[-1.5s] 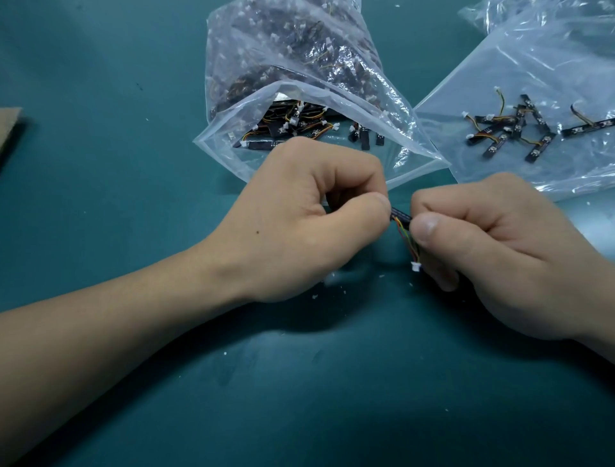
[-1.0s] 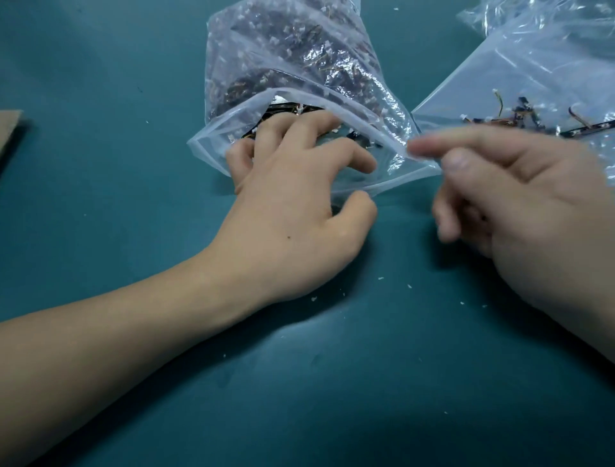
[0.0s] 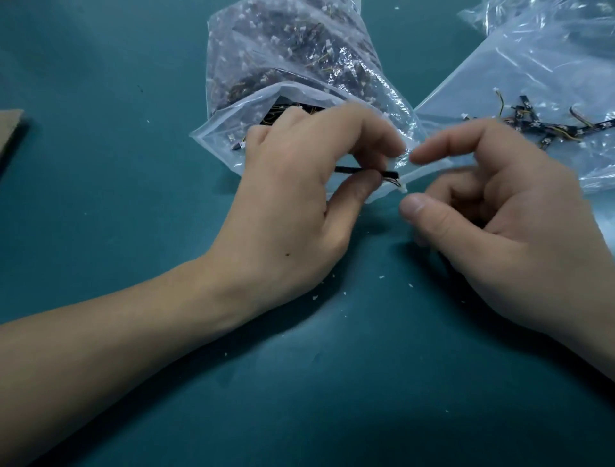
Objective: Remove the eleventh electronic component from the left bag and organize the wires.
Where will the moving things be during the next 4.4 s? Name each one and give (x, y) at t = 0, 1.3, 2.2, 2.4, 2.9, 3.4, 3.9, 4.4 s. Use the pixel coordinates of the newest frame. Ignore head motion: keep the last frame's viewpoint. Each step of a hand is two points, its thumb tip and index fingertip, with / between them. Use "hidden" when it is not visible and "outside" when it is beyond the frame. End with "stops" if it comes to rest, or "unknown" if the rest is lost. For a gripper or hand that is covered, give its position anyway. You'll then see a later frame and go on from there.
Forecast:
black circuit strip with wires: (363, 171) (403, 195) (401, 190) (406, 187) (405, 208) (401, 210) stops
left hand: (368, 175)/(393, 152) (376, 179)/(370, 205) (376, 187)/(369, 204) (374, 182)/(372, 199) (382, 213)/(379, 231) (374, 214)/(362, 234) (377, 209)/(362, 232) (381, 213)/(362, 231)
right hand: (407, 201)/(413, 170) (423, 188)/(404, 216) (417, 196)/(411, 199) (428, 200)/(418, 201) (429, 214)/(425, 219) (423, 216)/(424, 223) (421, 215)/(422, 222) (423, 221)/(420, 226)

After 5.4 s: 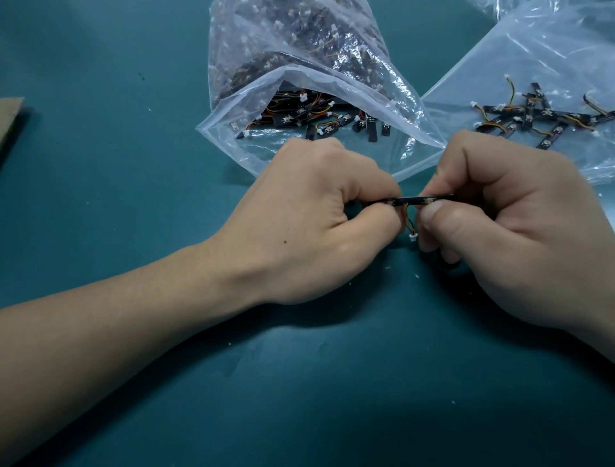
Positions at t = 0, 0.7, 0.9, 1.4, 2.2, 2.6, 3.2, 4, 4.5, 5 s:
black circuit strip with wires: (407, 200) (405, 181) (410, 178) (412, 186) (412, 185) (411, 178) (414, 180) (411, 179) (413, 174) (413, 171)
left hand: (387, 201)/(369, 223) (387, 185)/(385, 207) (384, 171)/(387, 177) (389, 183)/(392, 192) (391, 184)/(393, 190) (390, 176)/(394, 183) (396, 179)/(391, 192) (389, 180)/(395, 204) (391, 173)/(395, 209) (386, 170)/(395, 207)
right hand: (428, 206)/(435, 215) (424, 188)/(428, 202) (429, 185)/(429, 198) (427, 189)/(425, 191) (424, 189)/(414, 185) (429, 180)/(415, 181) (430, 178)/(414, 186) (425, 179)/(414, 183) (429, 170)/(409, 177) (434, 166)/(417, 202)

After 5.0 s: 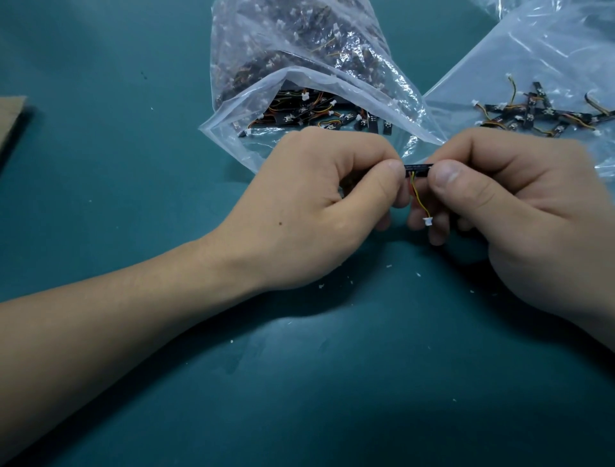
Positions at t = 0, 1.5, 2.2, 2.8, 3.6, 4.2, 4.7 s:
black circuit strip with wires: (414, 169) (421, 195) (428, 193) (432, 197) (426, 206) (421, 194) (436, 150)
left hand: (388, 168)/(397, 205) (402, 183)/(382, 224) (403, 179)/(383, 224) (417, 175)/(399, 223) (424, 176)/(385, 229) (400, 159)/(373, 224) (367, 159)/(387, 142)
right hand: (435, 165)/(418, 201) (423, 158)/(426, 219) (441, 145)/(429, 213) (441, 143)/(427, 213) (446, 139)/(426, 214) (433, 154)/(423, 223) (463, 141)/(445, 187)

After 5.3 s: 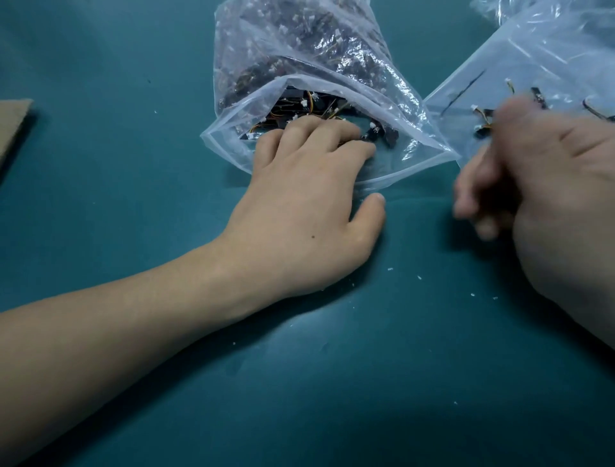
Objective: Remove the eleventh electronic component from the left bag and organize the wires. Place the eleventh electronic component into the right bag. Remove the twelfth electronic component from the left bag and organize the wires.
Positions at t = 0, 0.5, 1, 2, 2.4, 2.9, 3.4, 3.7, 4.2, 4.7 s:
black circuit strip with wires: (461, 93) (475, 116) stops
black circuit strip with wires: hidden (371, 171) (413, 165) (420, 211) (435, 181) (429, 153) (419, 174) (419, 165) (419, 168) (422, 177)
left hand: (380, 192)/(371, 150) (364, 181)/(385, 145) (375, 168)/(408, 139) (384, 192)/(427, 161) (412, 196)/(419, 154) (396, 154)/(394, 143) (387, 160)/(379, 196) (385, 154)/(422, 134) (388, 159)/(391, 184) (388, 171)/(385, 200)
right hand: (507, 78)/(467, 182) (404, 188)/(425, 241) (427, 166)/(419, 147) (433, 199)/(435, 238) (453, 168)/(444, 212) (456, 144)/(430, 178) (436, 160)/(415, 182) (439, 156)/(418, 183) (439, 159)/(415, 189) (441, 172)/(420, 200)

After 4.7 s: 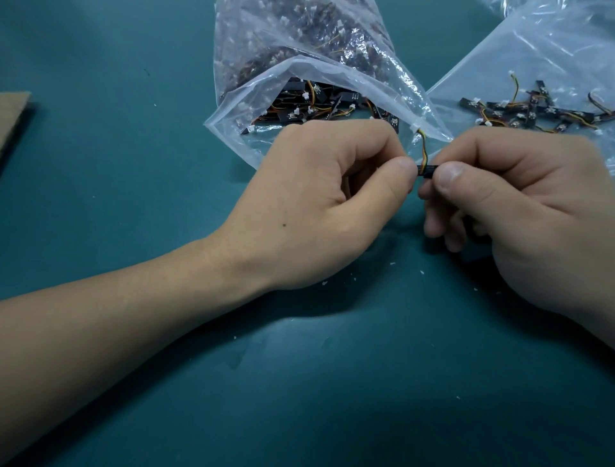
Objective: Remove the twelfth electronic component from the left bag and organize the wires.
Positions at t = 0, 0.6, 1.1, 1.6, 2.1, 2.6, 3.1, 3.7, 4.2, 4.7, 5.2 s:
black circuit strip with wires: (426, 170) (418, 170) (415, 171) (416, 174) (414, 176) (415, 171) (417, 180) (418, 171) (417, 172) (416, 173) (425, 177)
right hand: (445, 165)/(424, 194) (439, 167)/(419, 193) (434, 167)/(410, 188) (434, 174)/(414, 196) (434, 176)/(416, 199) (432, 171)/(414, 194) (429, 173)/(417, 192) (432, 172)/(412, 203) (433, 173)/(414, 206) (429, 172)/(411, 206) (439, 178)/(428, 223)

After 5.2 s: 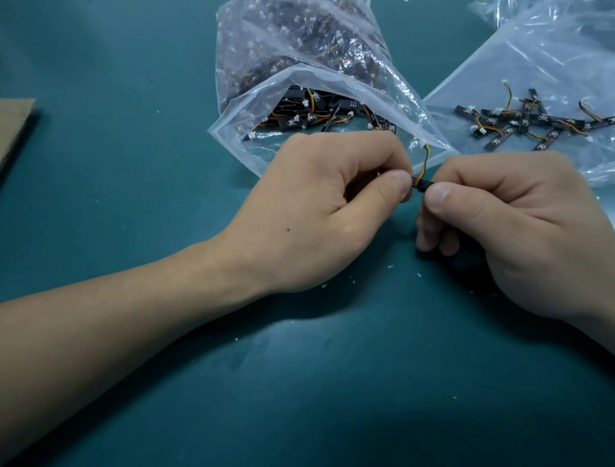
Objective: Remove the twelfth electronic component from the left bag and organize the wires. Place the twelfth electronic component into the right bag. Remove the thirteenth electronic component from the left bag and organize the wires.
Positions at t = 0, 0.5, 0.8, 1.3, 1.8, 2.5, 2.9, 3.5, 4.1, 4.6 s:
black circuit strip with wires: (421, 184) (423, 186) (415, 185) (534, 63) (532, 111) stops
black circuit strip with wires: hidden hidden hidden hidden (354, 171) (397, 188) (416, 170) (406, 156) (421, 185) (421, 181)
left hand: (389, 174)/(391, 195) (393, 174)/(393, 195) (392, 157)/(410, 152) (333, 183)/(377, 160) (347, 174)/(384, 157) (387, 185)/(402, 169) (397, 165)/(397, 183) (389, 155)/(390, 174) (398, 183)/(393, 203) (390, 177)/(386, 198)
right hand: (435, 185)/(424, 228) (435, 189)/(428, 239) (427, 193)/(424, 249) (539, 64)/(489, 110) (418, 188)/(409, 168) (404, 188)/(415, 195) (459, 140)/(460, 140) (448, 169)/(426, 179) (435, 178)/(433, 218) (437, 170)/(431, 218)

